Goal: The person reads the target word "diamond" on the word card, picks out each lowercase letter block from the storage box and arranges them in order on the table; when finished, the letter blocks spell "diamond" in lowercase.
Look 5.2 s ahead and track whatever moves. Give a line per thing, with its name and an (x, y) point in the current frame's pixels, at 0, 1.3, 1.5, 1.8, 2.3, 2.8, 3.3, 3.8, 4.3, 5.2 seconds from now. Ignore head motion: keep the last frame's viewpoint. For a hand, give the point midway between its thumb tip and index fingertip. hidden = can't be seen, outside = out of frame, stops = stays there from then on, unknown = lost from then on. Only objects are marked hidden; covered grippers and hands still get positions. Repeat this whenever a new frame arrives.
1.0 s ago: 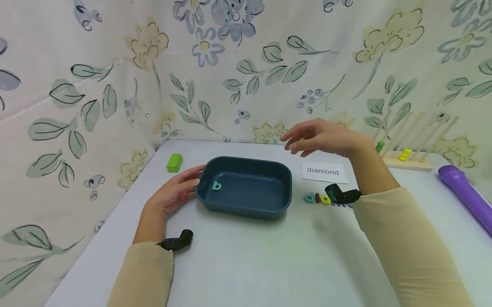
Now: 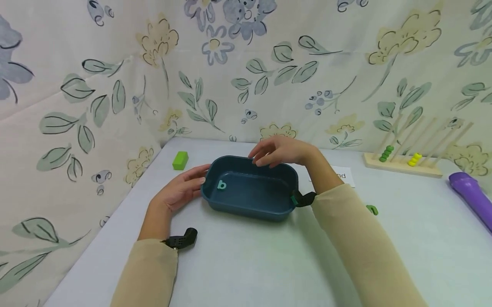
teal lowercase letter d block: (222, 185) (222, 185) (222, 185) (222, 185) (222, 185) (231, 186) (234, 188) (235, 184) (232, 173) (245, 164)
right hand: (253, 160) (232, 178) (231, 178) (230, 180) (227, 188) (229, 188) (235, 190) (235, 186) (231, 175) (246, 161)

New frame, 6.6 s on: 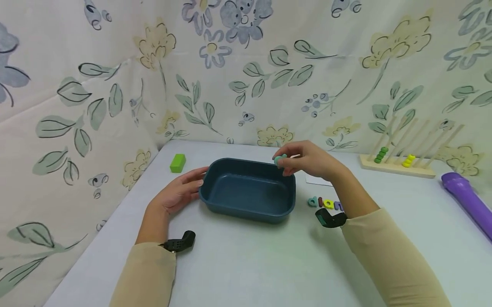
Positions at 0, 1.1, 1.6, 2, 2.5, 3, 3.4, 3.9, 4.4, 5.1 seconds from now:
teal lowercase letter d block: (280, 159) (308, 163) (316, 163) (327, 163) (348, 170) (373, 184) (392, 198) (389, 207) (383, 212) (380, 210)
right hand: (275, 162) (307, 159) (314, 163) (326, 164) (347, 170) (372, 185) (389, 199) (390, 208) (382, 213) (382, 212)

